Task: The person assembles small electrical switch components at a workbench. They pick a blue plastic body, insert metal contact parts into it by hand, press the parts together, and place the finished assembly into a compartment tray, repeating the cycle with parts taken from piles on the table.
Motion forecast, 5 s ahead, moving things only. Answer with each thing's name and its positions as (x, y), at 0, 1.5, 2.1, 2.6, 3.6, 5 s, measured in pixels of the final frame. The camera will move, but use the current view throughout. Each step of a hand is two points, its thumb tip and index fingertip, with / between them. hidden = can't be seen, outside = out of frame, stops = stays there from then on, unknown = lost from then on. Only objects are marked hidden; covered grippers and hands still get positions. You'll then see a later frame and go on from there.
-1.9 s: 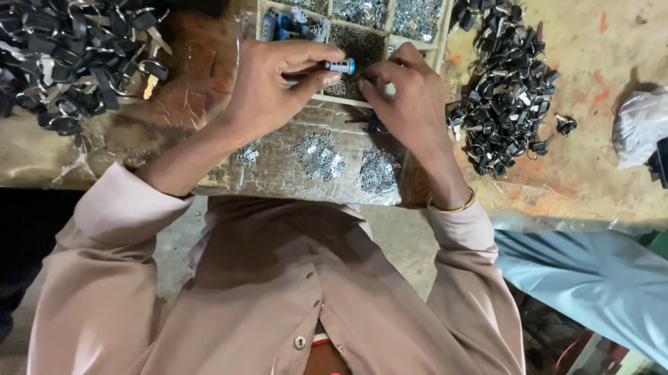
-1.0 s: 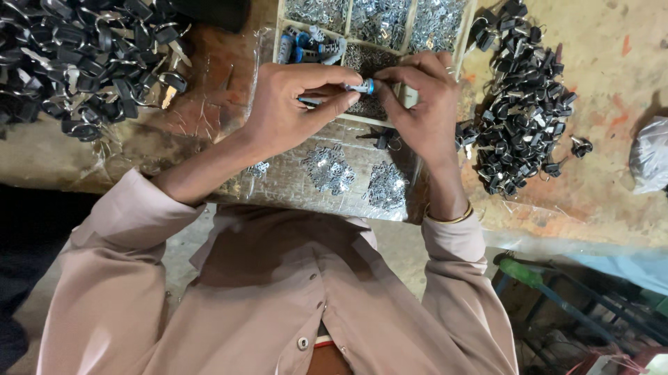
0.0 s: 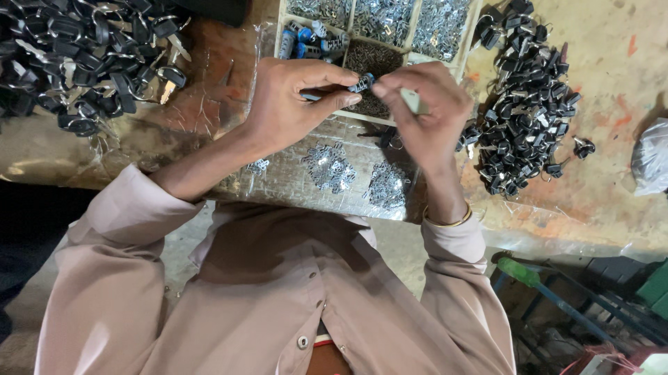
right hand: (378, 81)/(383, 75) (383, 78)/(389, 76) (368, 90)/(370, 80) (379, 98)/(368, 85) (374, 81)/(378, 75) (387, 77)/(389, 67)

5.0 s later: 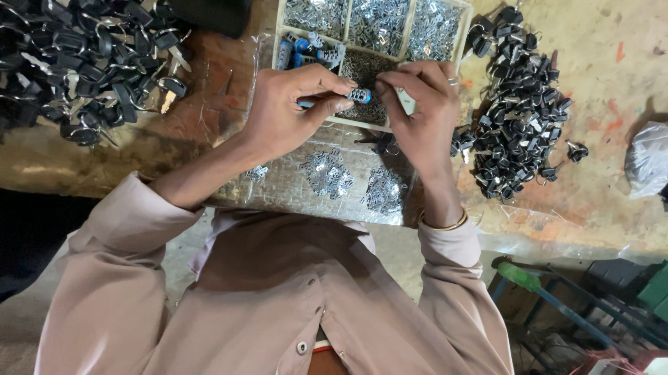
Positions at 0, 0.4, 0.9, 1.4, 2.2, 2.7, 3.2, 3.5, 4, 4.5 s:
blue-capped lock cylinder: (358, 96) (359, 97) (355, 98) (353, 95) (358, 92) (349, 85) (247, 173) (261, 197) (284, 203) (308, 203)
left hand: (344, 100)/(346, 87) (344, 103)/(348, 88) (346, 102)/(347, 89) (345, 100)/(348, 85) (345, 97)/(347, 84) (337, 93)/(332, 77) (239, 182)/(229, 163) (255, 208)/(248, 192) (278, 212)/(275, 199) (304, 212)/(301, 200)
right hand: (383, 85)/(384, 76) (373, 91)/(372, 84) (365, 98)/(364, 87) (368, 96)/(367, 87) (398, 90)/(404, 57) (332, 185)/(347, 182) (284, 192)/(294, 165) (283, 181)/(290, 154) (318, 224)/(306, 212) (329, 209)/(329, 205)

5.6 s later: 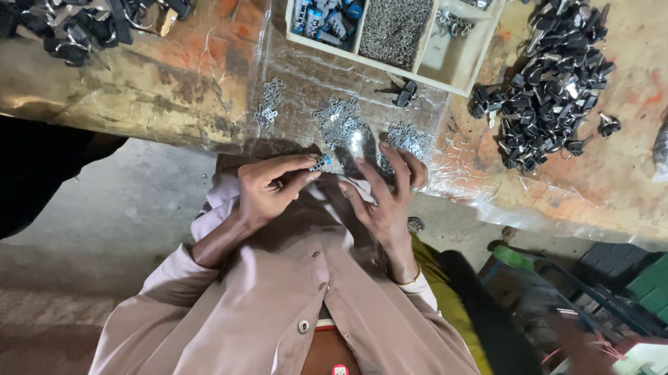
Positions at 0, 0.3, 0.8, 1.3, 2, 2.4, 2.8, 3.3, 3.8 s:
blue-capped lock cylinder: (319, 164) (319, 163) (322, 163) (322, 162) (323, 161) (326, 163) (324, 163) (327, 164) (335, 175)
left hand: (313, 174)/(311, 161) (313, 175)/(309, 161) (315, 175)/(313, 161) (315, 174)/(313, 160) (316, 173)/(314, 158) (316, 174)/(316, 160) (316, 174)/(315, 160) (317, 174)/(317, 160) (323, 187)/(324, 177)
right hand: (341, 185)/(358, 162) (345, 183)/(363, 162) (355, 176)/(358, 170) (355, 183)/(354, 179) (343, 169)/(346, 163) (331, 172)/(346, 162) (344, 180)/(345, 177) (337, 174)/(349, 168) (341, 188)/(344, 176)

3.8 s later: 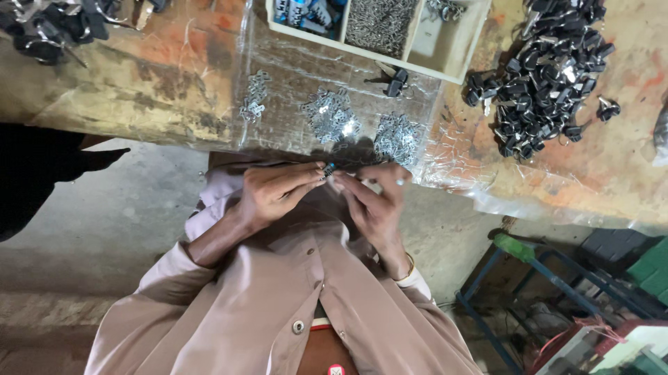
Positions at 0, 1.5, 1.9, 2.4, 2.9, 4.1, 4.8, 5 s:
blue-capped lock cylinder: (328, 170) (340, 175) (322, 163) (316, 161) (313, 158) (321, 157) stops
left hand: (316, 182)/(317, 171) (327, 187)/(331, 176) (314, 175)/(311, 161) (308, 171)/(304, 158) (305, 170)/(301, 156) (307, 170)/(309, 154) (306, 171)/(313, 159) (312, 171)/(313, 160)
right hand: (334, 182)/(337, 170) (345, 189)/(351, 181) (356, 182)/(365, 165) (343, 176)/(366, 149) (343, 123)/(353, 114) (325, 169)/(336, 150) (327, 175)/(338, 160) (320, 177)/(324, 166)

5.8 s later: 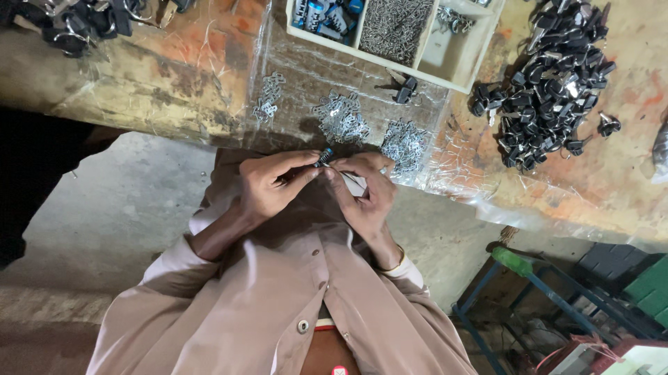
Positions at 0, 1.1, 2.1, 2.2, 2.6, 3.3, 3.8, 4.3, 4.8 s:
black-headed key set: (404, 89) (406, 162) hidden hidden hidden hidden hidden hidden hidden
black-headed key set: hidden hidden hidden hidden hidden (549, 102) (410, 89) (403, 96) (403, 91)
blue-capped lock cylinder: hidden hidden hidden hidden hidden hidden outside (384, 17) (389, 12)
left hand: (314, 169)/(312, 154) (319, 157)/(328, 148) (334, 169)/(332, 150) (333, 169)/(332, 151) (330, 169)/(335, 151) outside outside (384, 26)/(389, 2) (381, 24)/outside
right hand: (330, 169)/(340, 164) (403, 165)/(415, 152) unknown

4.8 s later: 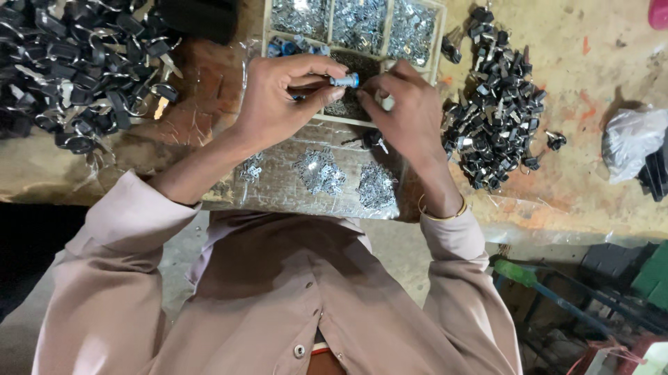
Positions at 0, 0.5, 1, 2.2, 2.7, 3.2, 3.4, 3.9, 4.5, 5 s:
blue-capped lock cylinder: (345, 80) (349, 84) (345, 92) (345, 93) (344, 93) (342, 96) (344, 97) (345, 93) (345, 93) (349, 87)
left hand: (340, 89)/(342, 70) (339, 93)/(341, 78) (341, 101)/(336, 85) (343, 102)/(339, 84) (342, 103)/(339, 84) (343, 102)/(338, 86) (342, 103)/(338, 87) (341, 101)/(337, 86) (339, 98)/(339, 85) (338, 94)/(337, 81)
right hand: (363, 93)/(369, 84) (367, 79)/(370, 76) (356, 89)/(353, 83) (361, 96)/(363, 86) (356, 99)/(354, 89) (351, 102)/(350, 89) (351, 102)/(353, 89) (357, 97)/(358, 88) (358, 95)/(356, 85) (366, 92)/(366, 79)

